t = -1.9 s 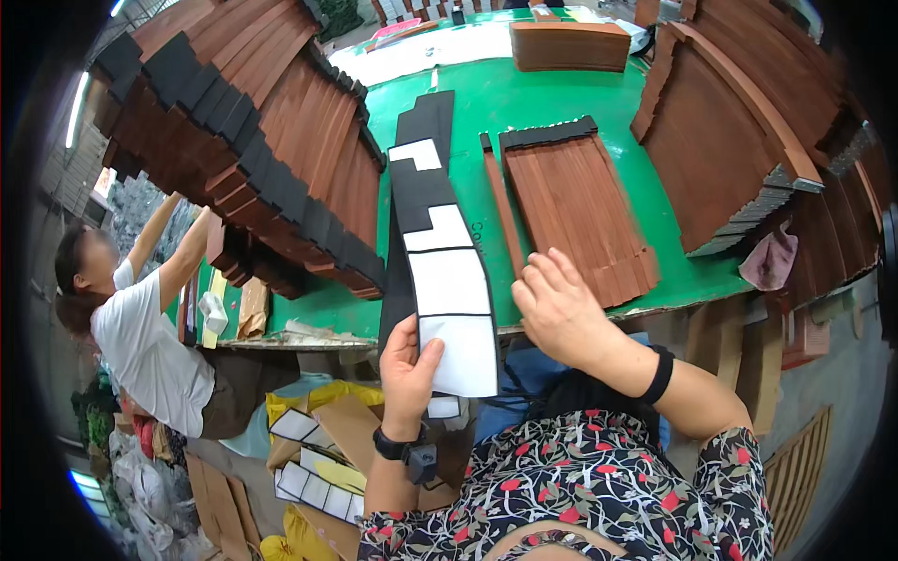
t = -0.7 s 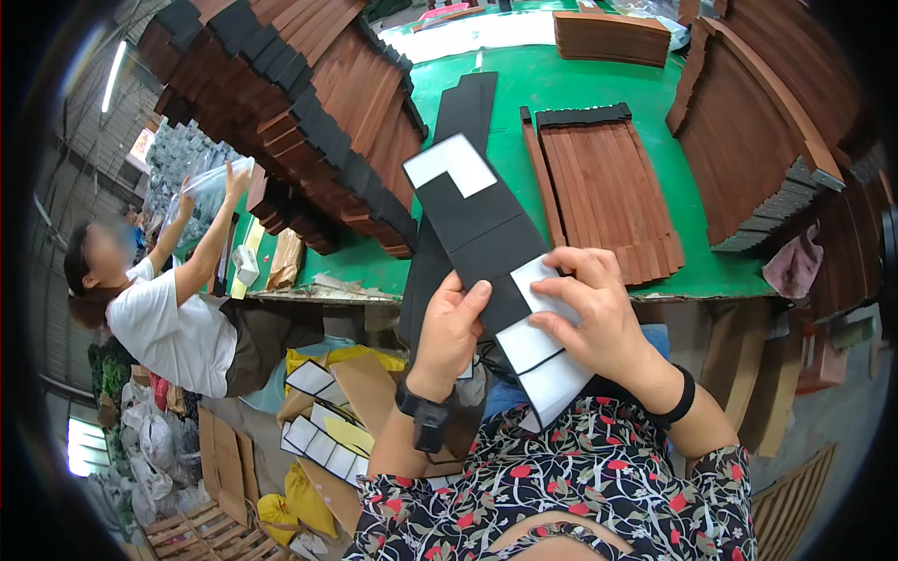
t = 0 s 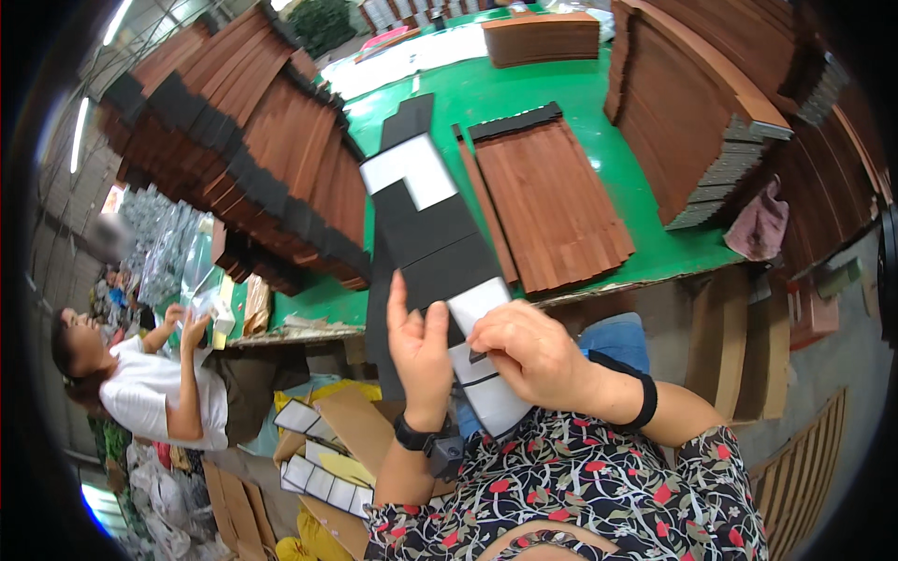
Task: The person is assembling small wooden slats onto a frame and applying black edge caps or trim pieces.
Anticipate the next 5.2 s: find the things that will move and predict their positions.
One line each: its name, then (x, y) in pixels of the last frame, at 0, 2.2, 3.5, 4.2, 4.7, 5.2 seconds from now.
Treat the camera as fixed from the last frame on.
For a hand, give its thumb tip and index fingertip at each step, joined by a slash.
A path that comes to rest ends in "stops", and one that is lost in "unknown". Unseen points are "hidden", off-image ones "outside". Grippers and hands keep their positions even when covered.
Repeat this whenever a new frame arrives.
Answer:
white backing sheet with black foam pads: (449, 273) hidden (488, 223) stops
small black foam pad: hidden (653, 237) (649, 256) (647, 233) (632, 228) (626, 226)
right hand: (492, 349)/(477, 340) (653, 269)/(654, 235) (646, 280)/(653, 264) (644, 266)/(654, 239) (636, 254)/(644, 236) (631, 254)/(639, 241)

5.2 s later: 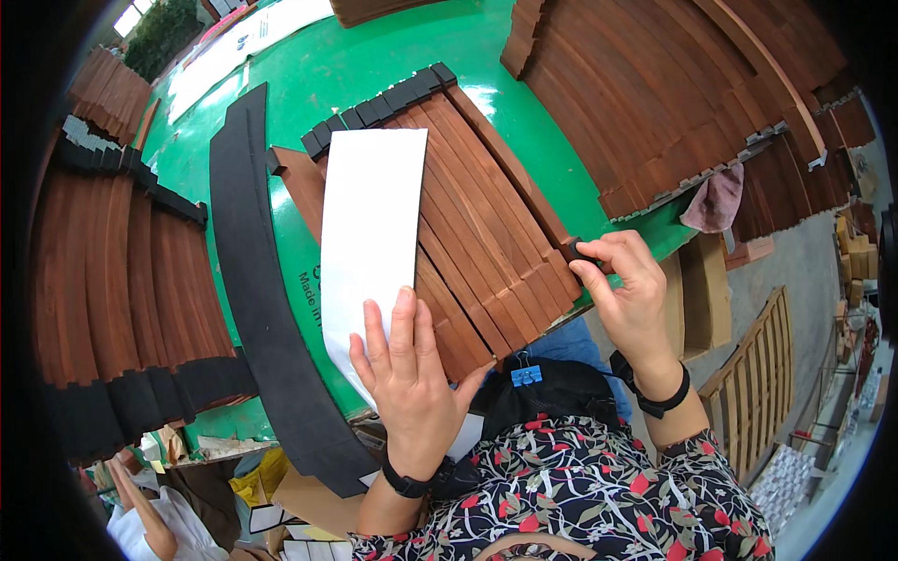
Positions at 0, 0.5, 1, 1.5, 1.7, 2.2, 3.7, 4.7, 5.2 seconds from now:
white backing sheet with black foam pads: (371, 259) (368, 261) (365, 262) (357, 264) (349, 263) (317, 297) (367, 299) hidden hidden
right hand: (575, 264)/(584, 246) (574, 264)/(582, 246) (569, 265)/(576, 248) (568, 302)/(591, 244) (568, 302)/(581, 255) (508, 371)/(501, 355) (569, 276)/(576, 256) (565, 285)/(570, 270) (564, 285)/(569, 269)

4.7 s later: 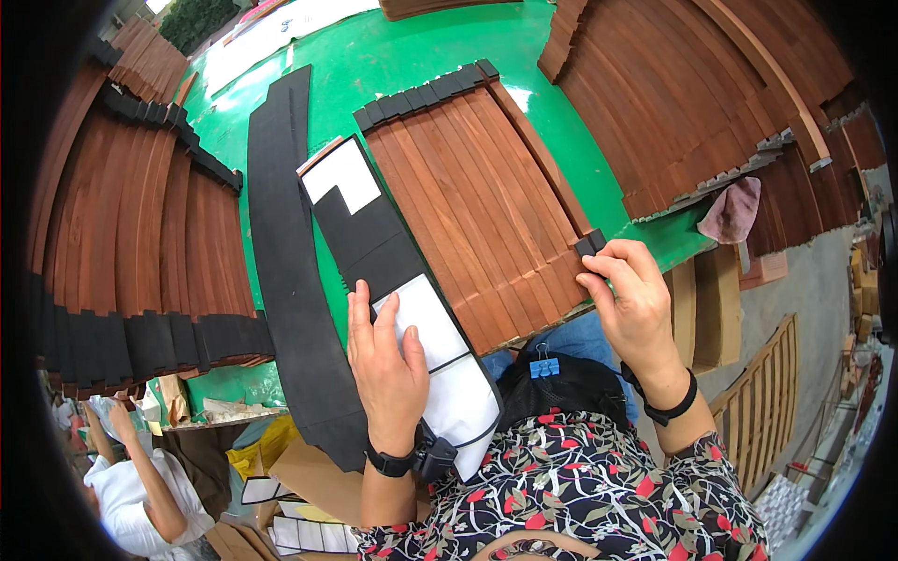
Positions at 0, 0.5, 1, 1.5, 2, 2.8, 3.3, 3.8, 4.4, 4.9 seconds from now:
white backing sheet with black foam pads: hidden hidden (398, 286) (407, 289) (402, 288) (365, 303) (368, 266) stops
small black foam pad: hidden hidden hidden hidden hidden (417, 418) (658, 266) (595, 288) (605, 273) (591, 277)
right hand: (586, 278)/(592, 262) (584, 277)/(591, 261) (585, 278)/(591, 262) (595, 274)/(595, 258) (476, 359)/(462, 330) (438, 404)/(430, 403) (647, 288)/(663, 233) (587, 312)/(604, 254) (596, 289)/(609, 243) (583, 290)/(596, 249)

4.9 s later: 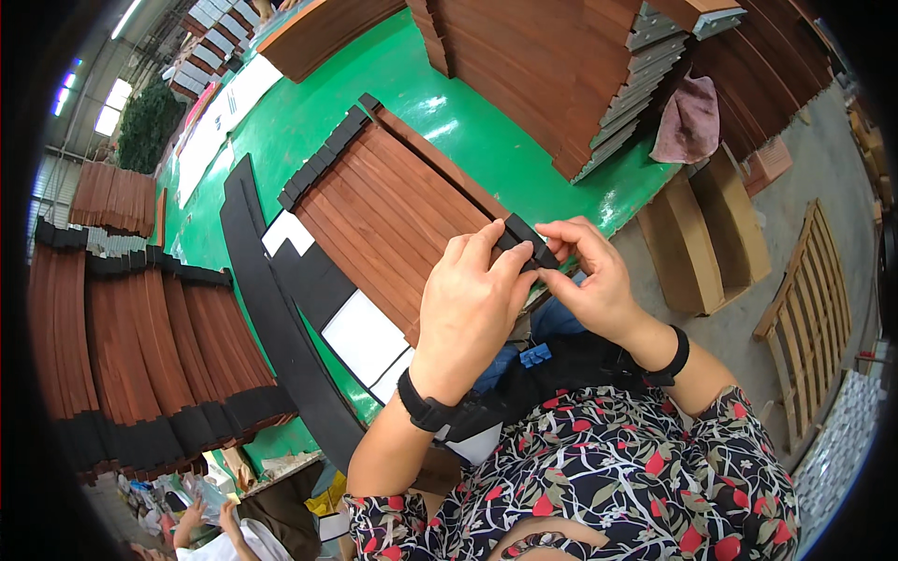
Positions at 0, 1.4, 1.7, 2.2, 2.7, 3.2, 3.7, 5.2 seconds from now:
small black foam pad: (542, 258) (545, 263) (525, 290) (505, 283) (489, 280) stops
left hand: (528, 275)/(522, 244) (508, 255)/(500, 228) (518, 311)/(495, 236) (516, 317)/(485, 252) (514, 312)/(485, 254) (516, 310)/(485, 255) (517, 309)/(485, 253) (509, 310)/(485, 259)
right hand: (543, 271)/(536, 228) (548, 272)/(550, 234) (538, 291)/(539, 267) (527, 286)/(523, 260) (523, 289)/(516, 264) (524, 286)/(515, 258) (524, 287)/(515, 263) (538, 282)/(521, 268)

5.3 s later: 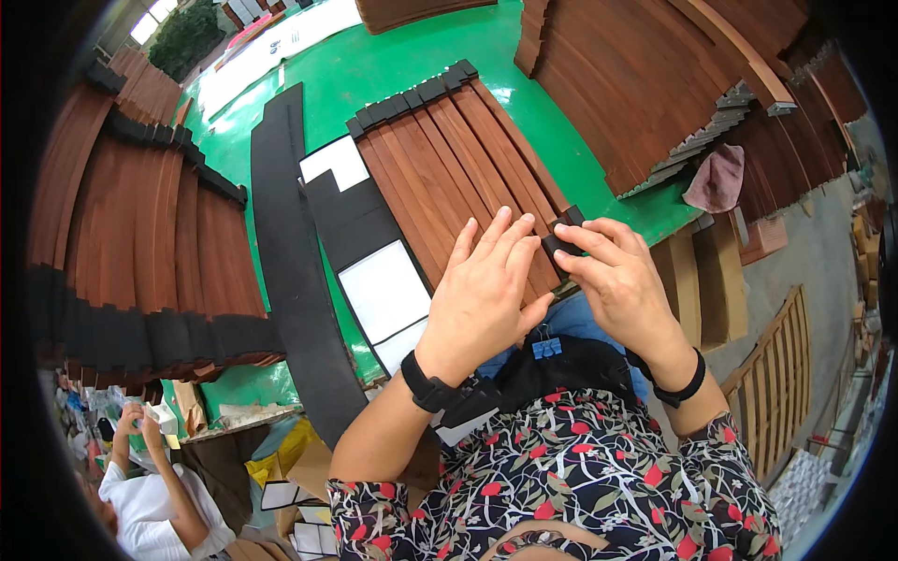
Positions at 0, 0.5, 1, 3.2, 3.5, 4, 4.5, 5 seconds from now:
white backing sheet with black foam pads: (372, 259) (372, 259) (372, 259) (397, 295) (424, 336) (420, 356) (375, 322) (377, 305)
small black foam pad: hidden hidden hidden hidden hidden (409, 378) (581, 255) (579, 255)
left hand: (540, 295)/(533, 241) (538, 292)/(535, 233) (537, 292)/(533, 234) (372, 284)/(363, 287) (414, 354)/(418, 354) (385, 352)/(403, 366) (328, 291)/(303, 272) (537, 301)/(515, 235)
right hand: (579, 274)/(566, 257) (578, 272)/(561, 251) (571, 273)/(555, 243) (458, 326)/(444, 307) (432, 361)/(405, 315) (431, 389)/(422, 379) (576, 286)/(571, 211) (571, 286)/(576, 226)

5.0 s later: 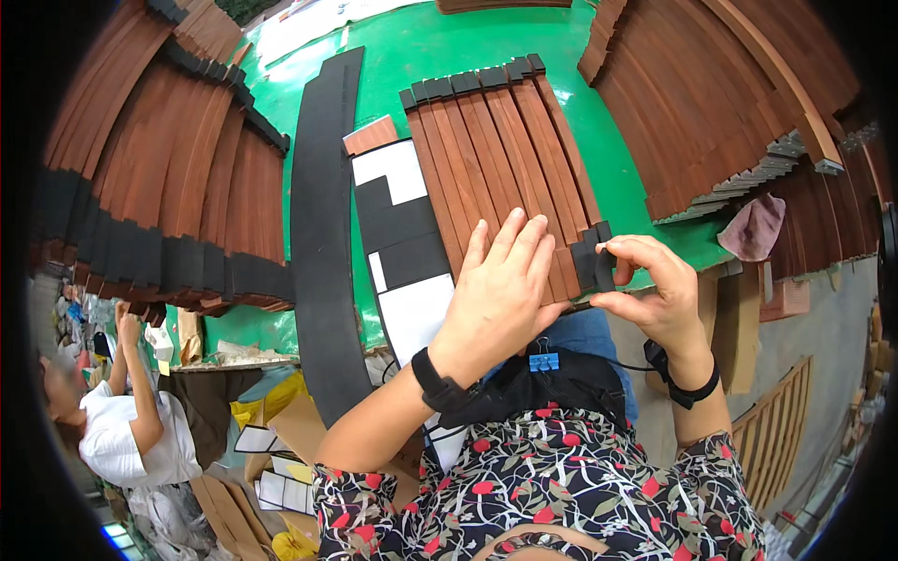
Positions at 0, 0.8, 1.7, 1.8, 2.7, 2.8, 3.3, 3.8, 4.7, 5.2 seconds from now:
white backing sheet with black foam pads: (411, 278) (411, 278) (411, 278) (411, 278) (411, 278) (411, 278) (411, 278) (411, 278) (425, 286) (415, 308)
small black foam pad: (605, 271) (573, 283) (567, 279) (565, 278) (568, 280) (567, 279) (562, 282) stops
left hand: (553, 307)/(547, 237) (557, 316)/(551, 253) (561, 318)/(551, 253) (560, 318)/(550, 253) (559, 314)/(550, 253) (559, 313)/(551, 253) (555, 309)/(551, 254) (558, 302)/(550, 250) (388, 290)/(358, 269) (399, 337)/(386, 318)
right hand: (590, 299)/(608, 241) (563, 315)/(577, 254) (569, 320)/(574, 255) (568, 320)/(572, 254) (573, 322)/(567, 245) (572, 323)/(566, 243) (582, 309)/(575, 277) (578, 304)/(571, 277) (503, 316)/(485, 291) (425, 319)/(405, 288)

